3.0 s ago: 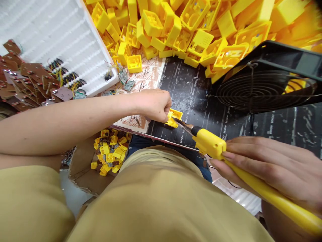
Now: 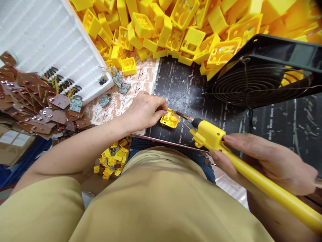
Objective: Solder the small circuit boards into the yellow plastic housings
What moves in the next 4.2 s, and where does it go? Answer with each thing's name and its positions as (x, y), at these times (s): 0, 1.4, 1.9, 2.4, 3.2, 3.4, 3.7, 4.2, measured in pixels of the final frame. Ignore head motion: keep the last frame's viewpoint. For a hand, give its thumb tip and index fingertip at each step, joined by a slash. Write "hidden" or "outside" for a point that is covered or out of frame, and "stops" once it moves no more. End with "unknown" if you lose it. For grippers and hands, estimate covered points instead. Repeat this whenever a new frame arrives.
yellow soldering gun: hidden (245, 138) (241, 131) (236, 123) (186, 107) (202, 89) (182, 91) (191, 98)
yellow plastic housing: (170, 119) (170, 118) (115, 150) hidden hidden hidden hidden hidden
yellow plastic housing: (129, 66) (129, 66) (129, 66) (161, 98) (167, 119) (164, 119) (164, 123) (163, 123)
small green circuit board: (125, 88) (125, 88) (125, 88) (125, 88) (107, 7) (153, 86) (156, 117) (154, 114)
left hand: (163, 111)/(163, 113) (165, 109)/(167, 103) (133, 96)/(135, 87) (159, 117)/(163, 115) (102, 13)/(100, 20) (151, 83)/(149, 82) (158, 108)/(159, 103) (154, 126)/(162, 109)

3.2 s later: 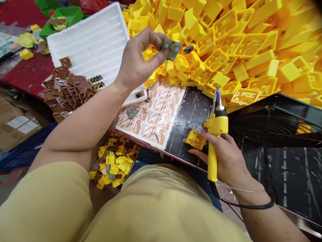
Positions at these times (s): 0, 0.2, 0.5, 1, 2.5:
yellow soldering gun: (215, 133) (241, 123) (224, 121) (237, 130) (245, 183)
yellow plastic housing: (195, 140) (198, 140) (201, 144) (205, 145) (193, 142)
small green circuit board: (172, 49) (186, 108) (186, 136) (188, 133) hidden
left hand: (172, 54)/(164, 56) (189, 107)/(185, 105) (194, 129)/(190, 124) (193, 145)/(194, 130) (187, 133)/(183, 132)
right hand: (193, 147)/(201, 134) (200, 139)/(215, 125) (191, 137)/(206, 124) (194, 139)/(211, 131) (231, 189)/(244, 182)

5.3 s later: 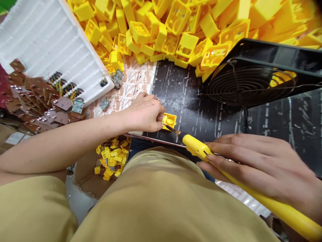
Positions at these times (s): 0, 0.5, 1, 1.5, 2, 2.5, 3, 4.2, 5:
yellow soldering gun: (211, 157) (201, 131) (193, 111) (194, 115) (193, 110) (160, 80) (170, 100) (165, 111) (172, 110)
yellow plastic housing: (169, 122) (169, 123) (165, 123) (173, 127) (107, 142) hidden hidden hidden hidden
yellow plastic housing: hidden hidden hidden (138, 94) (132, 97) (142, 102) (142, 112) (136, 115) (140, 113)
small green circuit board: hidden hidden hidden hidden hidden (91, 42) (152, 109) (147, 124) (149, 121)
left hand: (158, 121)/(156, 124) (159, 123)/(158, 125) (118, 56)/(112, 50) (147, 96)/(150, 82) (104, 142)/(119, 137) (90, 40)/(103, 43) (151, 117)/(155, 108) (139, 115)/(137, 118) (150, 108)/(157, 108)

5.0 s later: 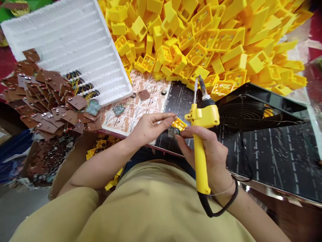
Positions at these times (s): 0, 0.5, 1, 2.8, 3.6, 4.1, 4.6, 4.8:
yellow soldering gun: (201, 125) (194, 119) (245, 132) hidden (240, 158) (227, 161) (245, 159) (235, 163)
yellow plastic housing: (179, 124) (178, 127) (182, 130) (181, 133) stops
small green circuit board: (173, 132) (164, 123) hidden hidden hidden hidden hidden hidden
left hand: (178, 120)/(178, 121) (166, 124)/(168, 125) (171, 126)/(171, 128) (168, 134)/(169, 135) stops
right hand: (176, 137)/(183, 131) (177, 135)/(181, 121) (217, 145)/(216, 133) unknown

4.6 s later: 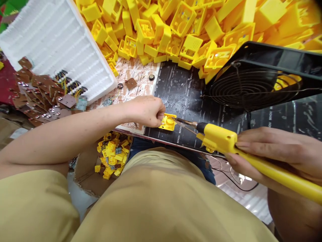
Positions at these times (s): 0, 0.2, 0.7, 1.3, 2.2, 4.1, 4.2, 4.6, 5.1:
yellow soldering gun: (229, 145) (215, 150) (226, 146) (222, 140) (200, 151) hidden (306, 126) (186, 126) (200, 115)
yellow plastic housing: hidden hidden hidden hidden hidden (171, 91) (171, 110) (169, 137) (180, 125)
yellow plastic housing: hidden hidden hidden hidden hidden hidden (160, 82) (159, 86) (156, 124)
left hand: (156, 123)/(156, 124) (156, 123)/(155, 124) (156, 123)/(156, 124) (155, 115)/(157, 117) (156, 118)/(158, 119) (163, 89)/(174, 83) (161, 108)/(168, 97) (158, 96)/(159, 81) (157, 132)/(161, 112)
right hand: (225, 156)/(227, 151) (212, 155)/(214, 149) (219, 155)/(223, 144) (219, 143)/(230, 132) (193, 156)/(201, 158) unknown

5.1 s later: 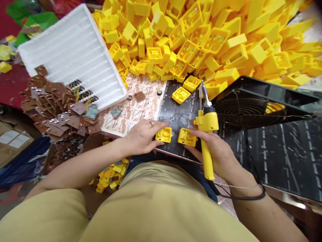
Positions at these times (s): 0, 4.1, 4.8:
yellow soldering gun: (206, 129) (206, 153) (234, 141)
left hand: (164, 143)/(168, 124) (159, 125)/(159, 126) (160, 125)/(158, 126)
right hand: (187, 145)/(189, 133) (199, 162)/(204, 162) (217, 160)/(219, 133)

